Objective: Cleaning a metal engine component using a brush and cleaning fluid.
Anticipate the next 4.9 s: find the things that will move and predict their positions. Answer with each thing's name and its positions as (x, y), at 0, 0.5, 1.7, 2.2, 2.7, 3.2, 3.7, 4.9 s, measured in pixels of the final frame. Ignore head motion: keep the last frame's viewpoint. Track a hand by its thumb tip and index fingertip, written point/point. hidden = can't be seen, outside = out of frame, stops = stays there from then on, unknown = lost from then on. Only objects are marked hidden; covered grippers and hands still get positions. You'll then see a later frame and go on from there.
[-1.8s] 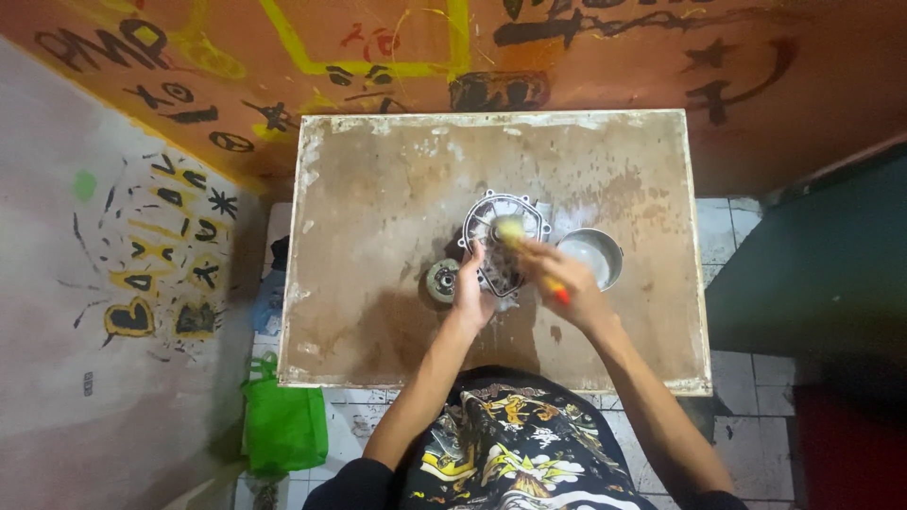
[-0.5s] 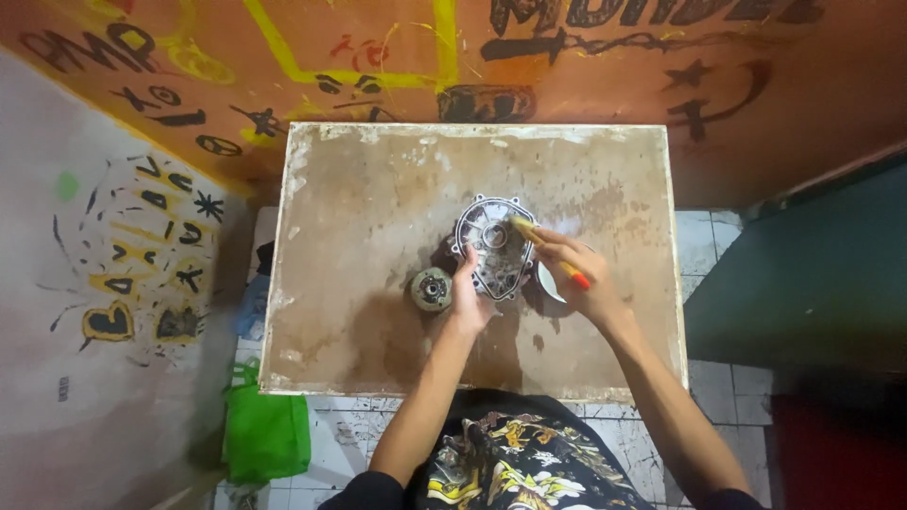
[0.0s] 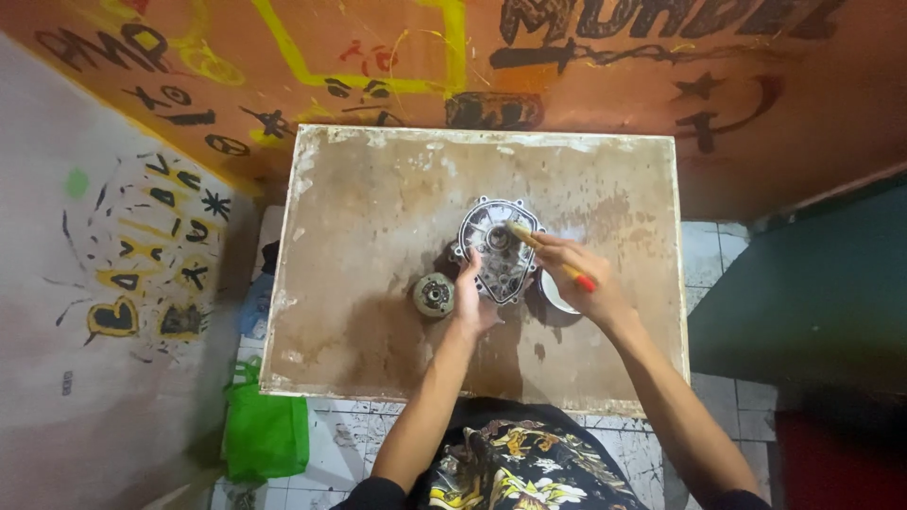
yellow paintbrush with red tip: (548, 255) (548, 250) (535, 290) (544, 253) (535, 280) (530, 296) (537, 265) (527, 304)
left hand: (471, 246)/(502, 238) (473, 249)/(496, 237) (470, 263)/(484, 250) (470, 256)/(500, 249) (465, 254)/(503, 246) (466, 252)/(505, 246) (466, 246)/(496, 241) (455, 257)/(485, 253)
right hand: (538, 267)/(538, 254) (537, 257)/(539, 248) (541, 311)/(525, 286) (537, 262)/(533, 251) (529, 294)/(519, 277) (528, 309)/(518, 295) (543, 285)/(528, 263) (527, 308)/(514, 299)

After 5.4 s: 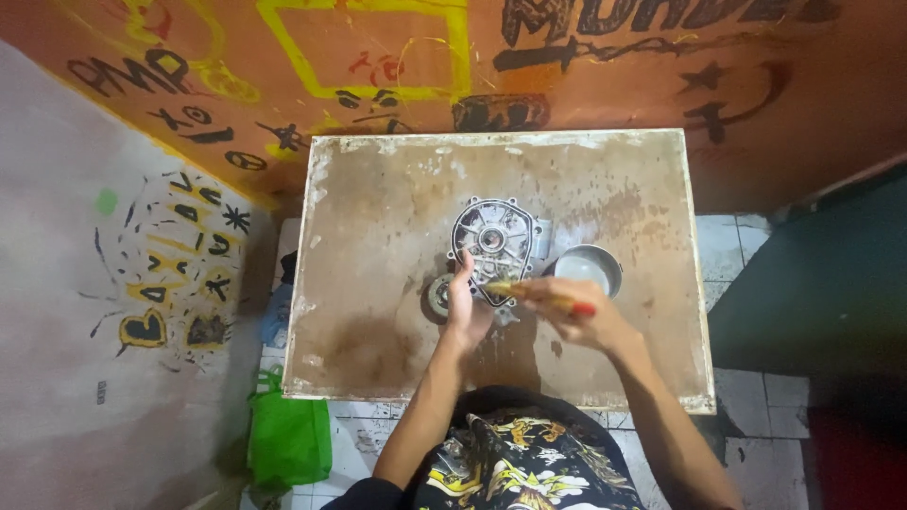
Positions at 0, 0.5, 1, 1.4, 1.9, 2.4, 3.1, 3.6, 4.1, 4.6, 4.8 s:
yellow paintbrush with red tip: (539, 297) (539, 294) (540, 293) (545, 292) (544, 277) (537, 276) (540, 262) (537, 260) (533, 260) (530, 271) (530, 276)
right hand: (538, 304)/(530, 296) (532, 302)/(528, 291) (531, 302)/(525, 288) (533, 301)/(529, 285) (535, 286)/(533, 276) (537, 283)/(531, 269) (538, 271)/(537, 260) (533, 266)/(527, 254) (525, 268)/(527, 257) (521, 274)/(521, 261) (519, 282)/(517, 270)

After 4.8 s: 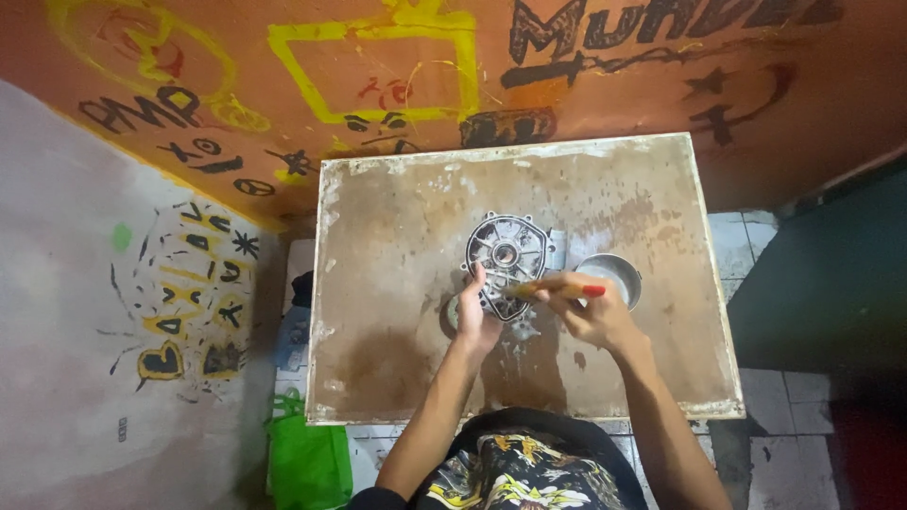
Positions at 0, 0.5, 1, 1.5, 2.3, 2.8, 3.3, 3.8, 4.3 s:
silver metal engine cover: (506, 262) (509, 260) (516, 263) (515, 265) (515, 269) (519, 270) (519, 271) (536, 282) (526, 274)
yellow paintbrush with red tip: (553, 290) (553, 299) (551, 280) (565, 277) (552, 286) (576, 266) (592, 272) (602, 265) (581, 268)
left hand: (479, 265)/(506, 261) (479, 260)/(508, 254) (484, 263)/(517, 258) (484, 264)/(519, 262) (486, 270)/(518, 264) (493, 269)/(522, 263) (510, 280)/(509, 264) (529, 304)/(520, 279) (529, 294)/(511, 279)
right hand: (542, 297)/(540, 285) (546, 306)/(540, 293) (548, 288)/(549, 277) (551, 283)/(551, 271) (546, 298)/(542, 278) (568, 281)/(562, 267) (579, 278)/(575, 263) (593, 263)/(593, 252) (572, 268)/(570, 256)

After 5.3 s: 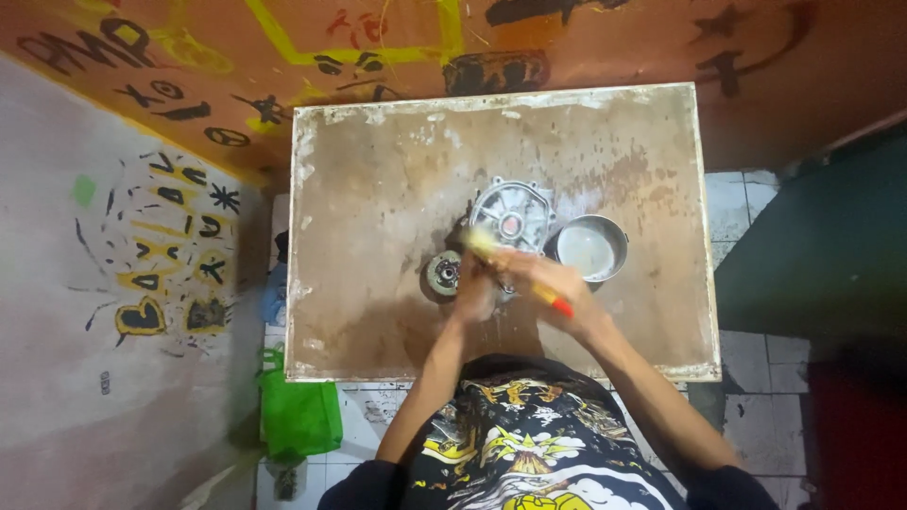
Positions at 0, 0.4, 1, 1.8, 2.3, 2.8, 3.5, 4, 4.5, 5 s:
silver metal engine cover: (510, 231) (509, 227) (504, 232) (488, 221) (487, 221) (501, 230) (502, 231) (508, 231) (506, 240) (509, 243)
yellow paintbrush with red tip: (519, 273) (522, 264) (542, 259) (538, 292) (534, 286) (548, 248) (535, 261) (524, 282) (540, 249) (554, 230)
left hand: (497, 256)/(499, 251) (505, 255)/(504, 238) (504, 259)/(494, 240) (451, 222)/(487, 212) (450, 221)/(486, 210) (458, 227)/(500, 220) (482, 253)/(478, 229) (493, 278)/(508, 257) (501, 269)/(500, 241) (496, 259)/(504, 239)
right hand: (526, 278)/(515, 260) (523, 265)/(515, 246) (528, 263)/(520, 251) (539, 293)/(526, 280) (539, 300)/(526, 282) (537, 269)/(523, 254) (540, 264)/(530, 256) (534, 294)/(521, 282) (531, 275)/(521, 251) (540, 243)/(532, 228)

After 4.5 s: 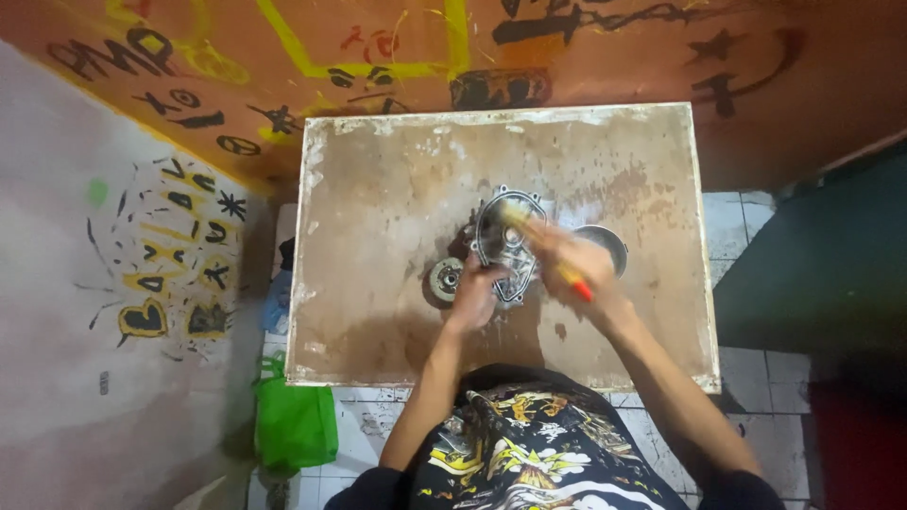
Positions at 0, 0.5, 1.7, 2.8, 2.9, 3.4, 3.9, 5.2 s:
silver metal engine cover: (510, 245) (513, 248) (476, 213) (495, 222) (498, 223) (502, 228) (504, 237) (493, 227)
yellow paintbrush with red tip: (544, 249) (558, 232) (606, 256) (627, 214) (645, 207) (592, 223) (584, 219) (569, 245)
left hand: (505, 273)/(504, 246) (500, 263)/(508, 245) (443, 212)/(470, 197) (477, 235)/(487, 222) (489, 242)/(489, 219) (503, 251)/(494, 227) (502, 258)/(495, 239) (476, 239)/(480, 220)
right hand: (535, 275)/(526, 251) (544, 244)/(537, 229) (615, 246)/(606, 244) (618, 203)/(616, 187) (639, 199)/(645, 171) (590, 223)/(603, 196) (574, 218)/(574, 210) (559, 250)/(558, 237)

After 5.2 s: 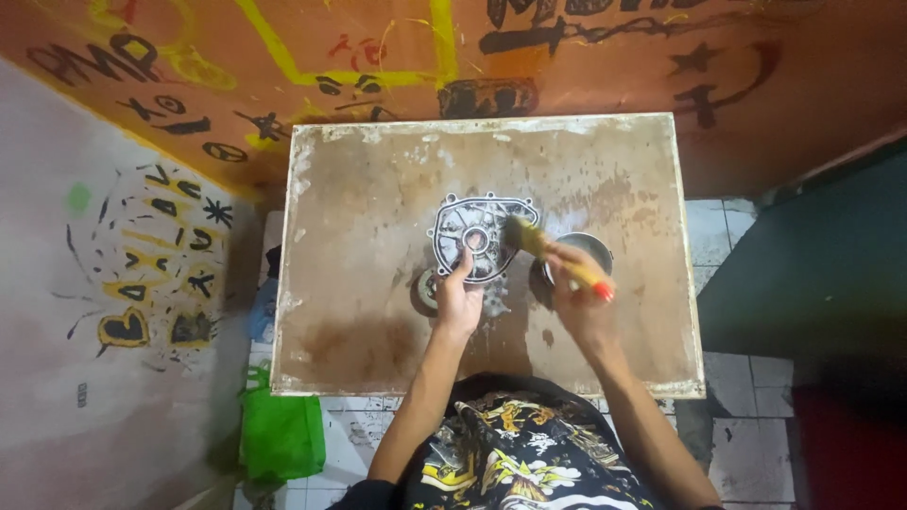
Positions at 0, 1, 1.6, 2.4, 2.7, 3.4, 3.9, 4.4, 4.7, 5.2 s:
yellow paintbrush with red tip: (557, 256) (588, 268) (587, 277) (555, 243) (520, 283) (534, 252) (526, 270) (524, 275) (545, 253) (556, 259)
left hand: (465, 250)/(469, 231) (451, 261)/(459, 247) (453, 262)/(463, 248) (461, 249)/(476, 235) (459, 265)/(485, 270) (451, 254)/(470, 242) (456, 252)/(476, 240) (455, 251)/(481, 241) (452, 254)/(478, 237) (460, 259)/(484, 253)
right hand: (547, 262)/(546, 249) (587, 262)/(590, 266) (583, 272)/(587, 273) (547, 250)/(546, 235) (511, 287)/(506, 271) (526, 254)/(526, 240) (524, 275)/(519, 252) (522, 278)/(518, 261) (534, 257)/(534, 246) (542, 263)/(541, 252)

